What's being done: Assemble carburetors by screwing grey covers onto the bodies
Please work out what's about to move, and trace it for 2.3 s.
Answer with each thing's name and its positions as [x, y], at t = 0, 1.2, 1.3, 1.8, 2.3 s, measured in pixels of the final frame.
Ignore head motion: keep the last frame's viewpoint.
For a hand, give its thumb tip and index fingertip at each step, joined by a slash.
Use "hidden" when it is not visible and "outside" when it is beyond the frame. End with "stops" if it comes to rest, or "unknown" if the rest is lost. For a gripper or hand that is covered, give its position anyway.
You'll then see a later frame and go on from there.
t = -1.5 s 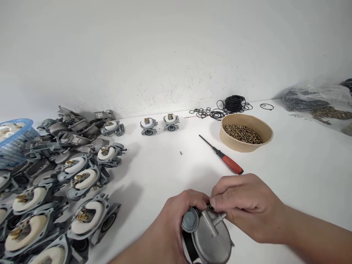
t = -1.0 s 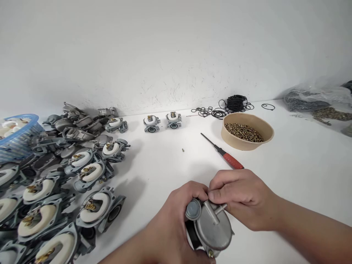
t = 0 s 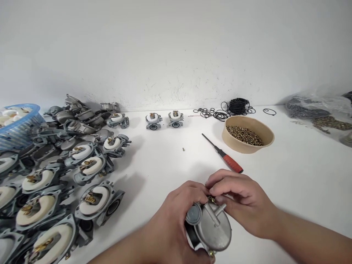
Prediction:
carburetor with grey cover: [210, 227] [210, 219] [209, 216] [207, 211] [209, 217]
left hand: [209, 261]/[212, 209] [212, 257]/[204, 203] [213, 257]/[203, 200] [213, 253]/[201, 196] [209, 250]/[206, 205]
right hand: [217, 196]/[210, 200] [214, 196]/[206, 188] [213, 195]/[205, 187] [211, 191]/[201, 183] [212, 198]/[205, 185]

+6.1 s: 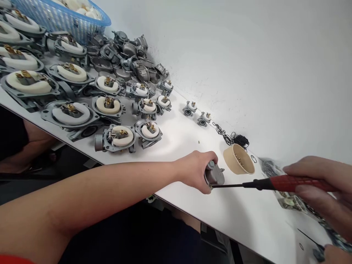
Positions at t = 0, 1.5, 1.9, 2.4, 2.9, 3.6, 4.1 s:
red-handled screwdriver: hidden [278, 175] [266, 176] [263, 174] [263, 173] [260, 174] [257, 172]
left hand: [210, 193]/[215, 166] [212, 184]/[213, 163] [213, 191]/[214, 164] stops

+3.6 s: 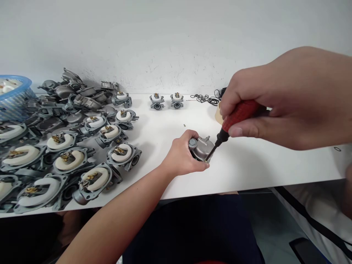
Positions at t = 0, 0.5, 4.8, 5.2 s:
red-handled screwdriver: [224, 134] [223, 132] [220, 106] [210, 99]
right hand: [227, 133]/[227, 124] [225, 131]/[222, 119] [231, 100]/[229, 78] [215, 88]/[206, 86]

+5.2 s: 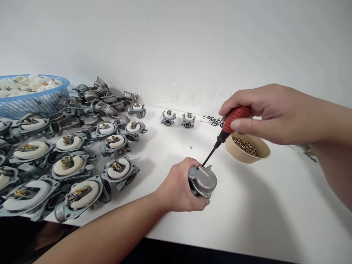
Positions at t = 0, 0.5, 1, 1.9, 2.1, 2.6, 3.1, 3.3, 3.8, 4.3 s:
red-handled screwdriver: [224, 134] [223, 135] [222, 136] [216, 135] [218, 137] stops
right hand: [233, 124]/[222, 119] [228, 131]/[224, 126] [227, 133]/[225, 129] [222, 134]/[220, 129] [222, 134]/[218, 126] [221, 135]/[221, 129] [220, 132]/[221, 125] [222, 131]/[222, 127] [220, 131]/[216, 126] [221, 129]/[220, 125]

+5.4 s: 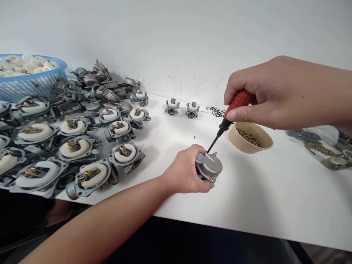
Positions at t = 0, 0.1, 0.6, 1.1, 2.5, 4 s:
red-handled screwdriver: [227, 123] [227, 122] [225, 124] [225, 124] [225, 121] [224, 144]
right hand: [230, 114]/[229, 109] [230, 114]/[227, 108] [229, 114]/[225, 108] [235, 117]/[222, 110] [222, 115]/[222, 102] [223, 152]/[225, 153]

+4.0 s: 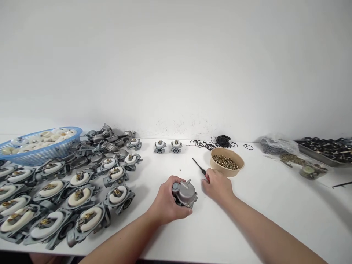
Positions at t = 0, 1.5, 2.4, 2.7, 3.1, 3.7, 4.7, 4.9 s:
carburetor with grey cover: [185, 194] [185, 191] [179, 191] [175, 187] [175, 189] [172, 185] [180, 185] [182, 186]
left hand: [191, 212]/[184, 185] [192, 208]/[184, 183] [186, 198]/[173, 181] [180, 188]/[168, 177] [178, 186]/[167, 175] [171, 179]/[171, 174] [173, 176]/[170, 181] [178, 179]/[170, 180]
right hand: [207, 179]/[209, 180] [204, 183]/[205, 182] [203, 185]/[203, 180] [204, 186]/[203, 180] [204, 186]/[203, 181] [204, 186]/[203, 179] [191, 204]/[189, 187] [190, 206]/[188, 189]

